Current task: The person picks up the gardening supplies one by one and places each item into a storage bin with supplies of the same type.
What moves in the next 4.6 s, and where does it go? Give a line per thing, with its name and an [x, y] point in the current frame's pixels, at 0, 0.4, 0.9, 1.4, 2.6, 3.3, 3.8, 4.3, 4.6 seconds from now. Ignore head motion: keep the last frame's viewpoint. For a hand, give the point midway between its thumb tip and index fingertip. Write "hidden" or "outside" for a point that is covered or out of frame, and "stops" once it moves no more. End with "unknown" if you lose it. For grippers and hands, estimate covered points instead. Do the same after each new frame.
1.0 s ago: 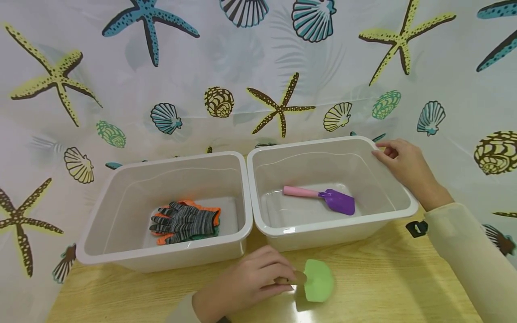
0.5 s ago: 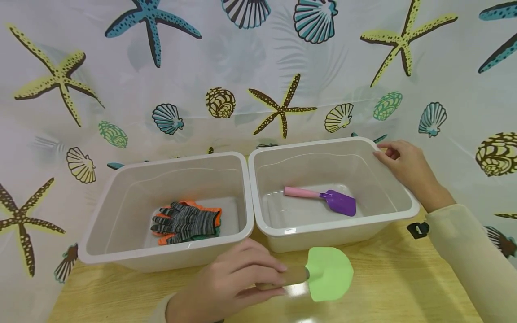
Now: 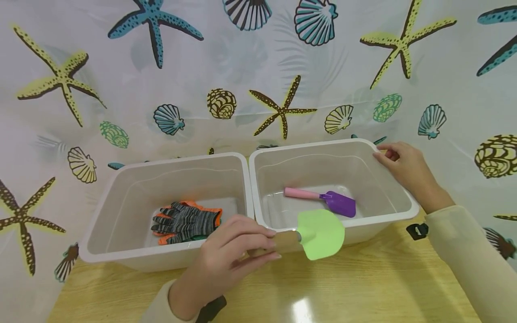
green trowel with wooden handle: [305, 236] [290, 210] [296, 209] [306, 216] hidden hidden hidden [319, 218] [319, 217]
left hand: [277, 249] [271, 222] [285, 216] [303, 217] [328, 210] [330, 203] [320, 208] [319, 204] [320, 200]

